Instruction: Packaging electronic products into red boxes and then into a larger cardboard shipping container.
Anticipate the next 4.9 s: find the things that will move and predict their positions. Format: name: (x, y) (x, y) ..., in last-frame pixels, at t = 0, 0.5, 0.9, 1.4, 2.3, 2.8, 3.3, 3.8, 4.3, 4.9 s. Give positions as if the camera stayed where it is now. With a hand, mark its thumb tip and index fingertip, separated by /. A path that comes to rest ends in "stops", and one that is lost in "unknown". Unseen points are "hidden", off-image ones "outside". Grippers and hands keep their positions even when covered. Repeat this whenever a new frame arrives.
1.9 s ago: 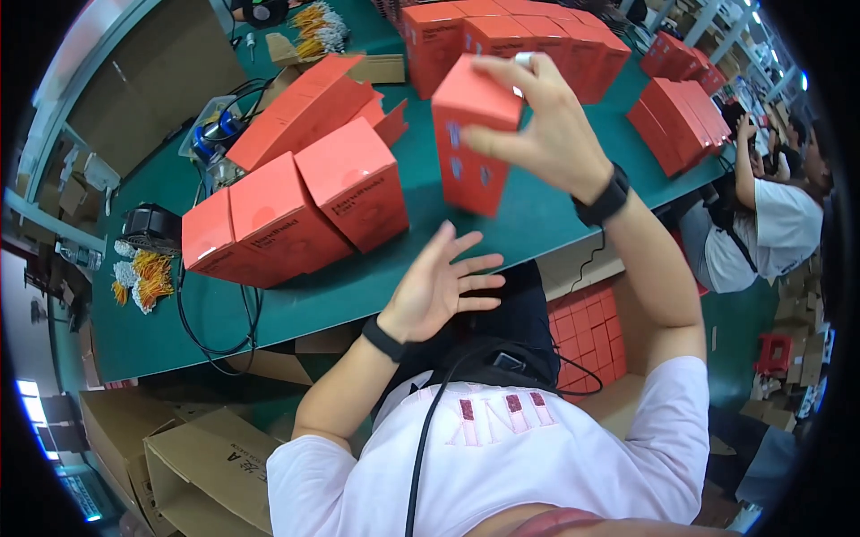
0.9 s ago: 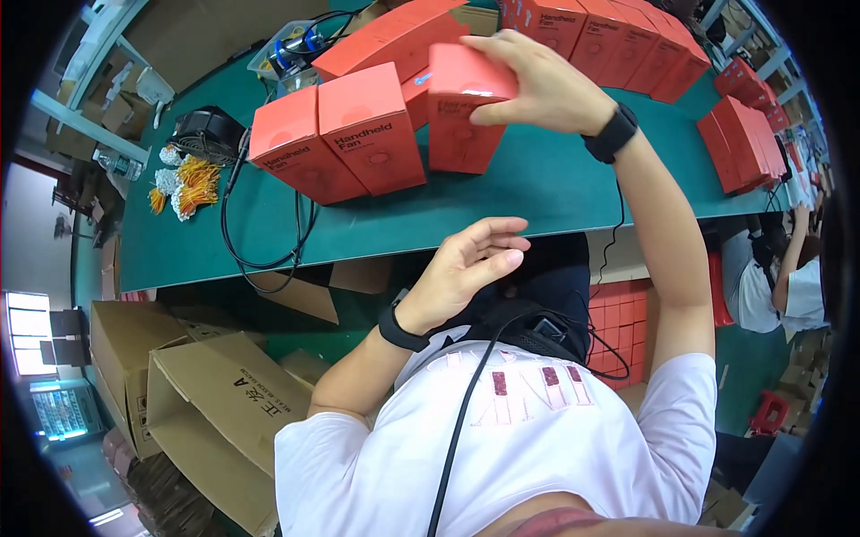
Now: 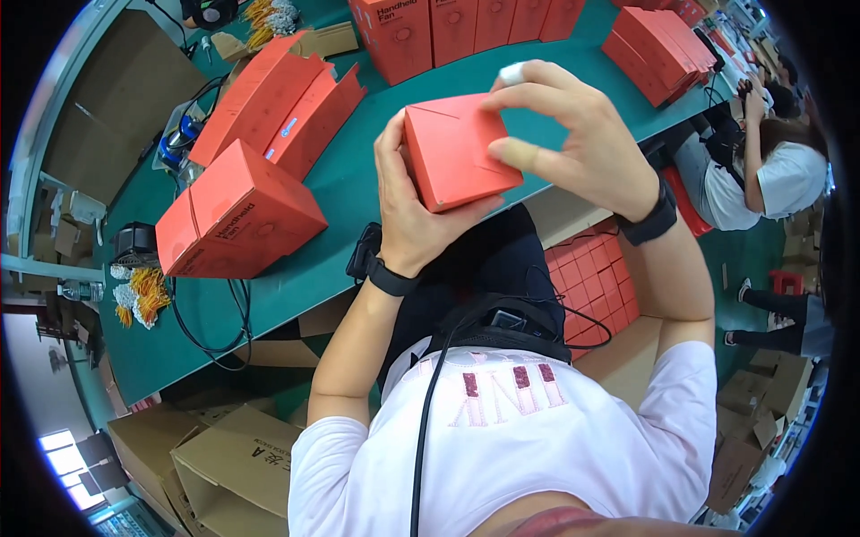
red handheld fan box: (460, 152) (487, 170) (492, 158) (457, 159) (459, 155) (455, 158) (433, 163) (430, 161) (427, 161) (425, 166)
clear plastic tray: hidden hidden hidden hidden (531, 136) (518, 136) (524, 152) (564, 127) stops
white protective bag: hidden hidden hidden hidden (520, 134) (507, 134) (513, 152) (519, 125) (539, 112) (592, 59)
left hand: (495, 201)/(407, 112) (514, 224)/(444, 122) (511, 210)/(442, 114) (467, 204)/(467, 138) (500, 193)/(500, 116) (492, 186)/(497, 117) (504, 183)/(488, 128) (500, 175)/(492, 127) (502, 171)/(490, 128) (504, 158)/(502, 119)
right hand: (510, 144)/(504, 102) (502, 153)/(534, 128) (524, 115)/(541, 106) (513, 166)/(517, 171) (504, 150)/(518, 119) (534, 125)/(527, 123) (537, 147)/(545, 141) (525, 99)/(529, 91) (577, 68)/(590, 71) (669, 59)/(669, 66)

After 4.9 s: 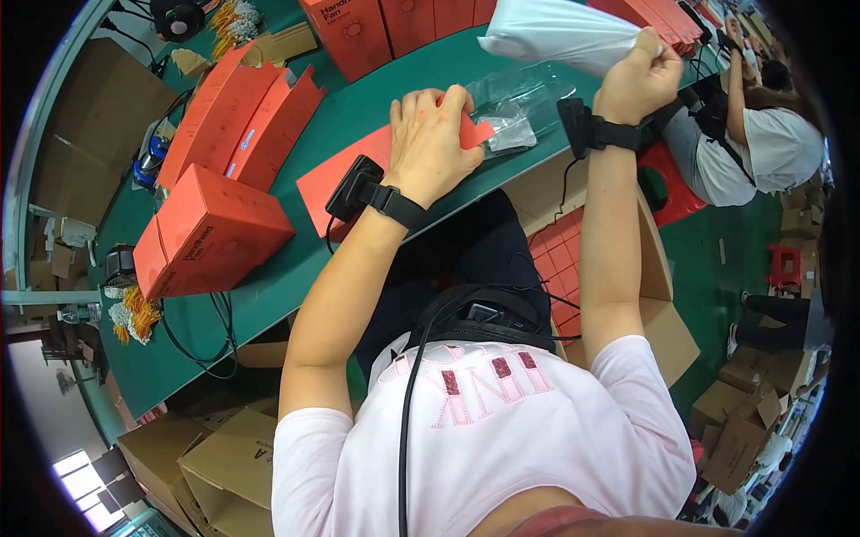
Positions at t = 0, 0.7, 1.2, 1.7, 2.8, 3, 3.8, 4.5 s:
red handheld fan box: (380, 166) (343, 186) stops
white protective bag: (562, 35) (468, 138) (452, 165) (444, 189) (423, 112) (396, 125) (387, 118) (388, 119)
grey handheld fan: hidden hidden hidden (536, 195) (492, 188) (474, 196) (458, 200) (452, 203)
left hand: (471, 147)/(465, 107) (401, 167)/(424, 142) (333, 159)/(394, 144) (363, 159)/(400, 114) (367, 68)/(405, 60) (337, 86)/(388, 73) (348, 95)/(400, 81) (334, 93)/(393, 75)
right hand: (648, 30)/(649, 38) (720, 102)/(697, 78) (582, 173)/(551, 159) (518, 220)/(494, 177) (503, 183)/(470, 184) (488, 206)/(459, 198) (477, 188)/(444, 208) (469, 217)/(452, 199)

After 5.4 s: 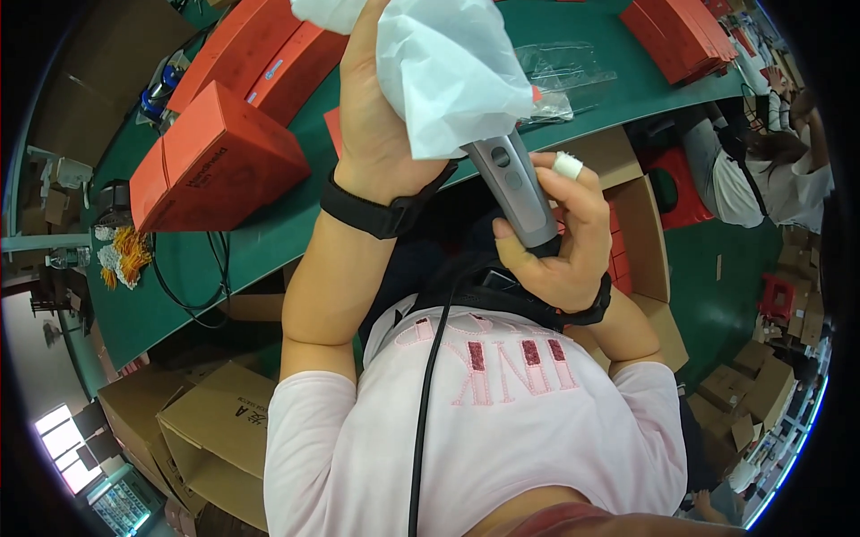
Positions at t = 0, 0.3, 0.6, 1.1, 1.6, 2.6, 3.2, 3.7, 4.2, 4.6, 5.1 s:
red handheld fan box: (335, 128) (335, 128) (335, 128) (335, 128) (335, 128) (335, 128) (434, 108) stops
white protective bag: (446, 70) (469, 73) (493, 76) (504, 70) (528, 89) (632, 68) (544, 81) (549, 75) (542, 81) (540, 84) (530, 90)
left hand: (365, 7)/(450, 7) (395, 17)/(452, 9) outside (551, 83)/(566, 85) (562, 90)/(569, 79) (600, 163)/(587, 70) (512, 118)/(505, 38) (516, 116)/(513, 67) (517, 110)/(510, 58) (520, 113)/(509, 50) (546, 115)/(496, 32)
right hand: (499, 220)/(541, 166) (472, 238)/(530, 193) (504, 225)/(562, 168) (578, 141)/(592, 81) (642, 173)/(654, 153) (650, 136)/(649, 84) (602, 82)/(553, 51) (576, 45)/(585, 31) (573, 63)/(574, 59) (563, 63)/(577, 70) (533, 68)/(528, 83)

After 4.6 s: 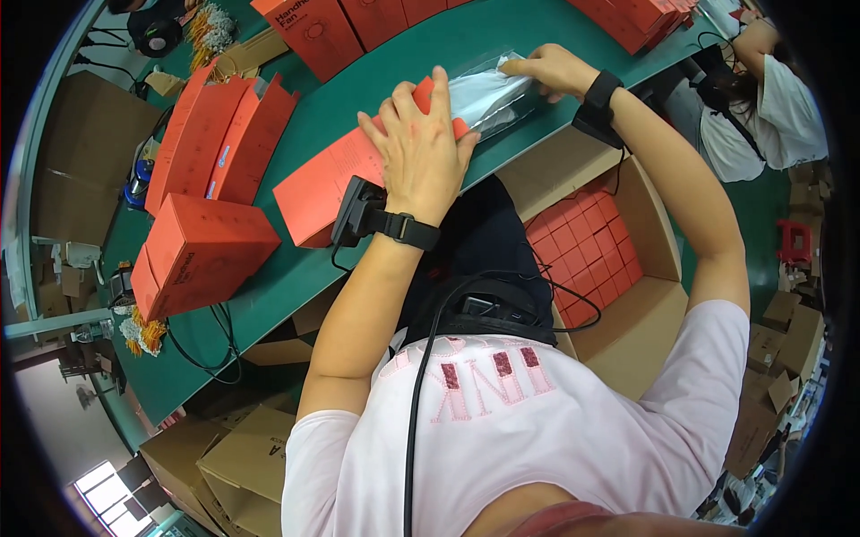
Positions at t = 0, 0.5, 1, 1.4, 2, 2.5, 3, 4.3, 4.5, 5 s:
red handheld fan box: (360, 175) (354, 175) (324, 159) (427, 136) (376, 105) (394, 108) (377, 111) (394, 105) (399, 97) (398, 89)
clear plastic tray: (494, 99) (476, 107) (192, 233) (322, 265) (172, 241) (167, 200) (156, 168) hidden hidden hidden
white protective bag: (486, 94) (473, 107) (442, 65) (481, 207) (361, 100) (345, 90) (339, 64) hidden hidden hidden
left hand: (463, 136)/(433, 75) (487, 134)/(411, 63) (385, 100)/(271, 56) (501, 284)/(394, 205) (390, 128)/(231, 88) (358, 124)/(277, 34) (369, 118)/(282, 24) (430, 141)/(348, 58) (432, 140)/(336, 56) (423, 133)/(334, 61)
right hand: (502, 67)/(523, 68) (467, 84)/(471, 99) (516, 43)/outside (565, 234)/(552, 104) (409, 96)/(377, 71) (420, 86)/(409, 80) (401, 103)/(397, 95) (365, 54)/(353, 34) (368, 82)/(362, 46) (377, 93)/(360, 51)

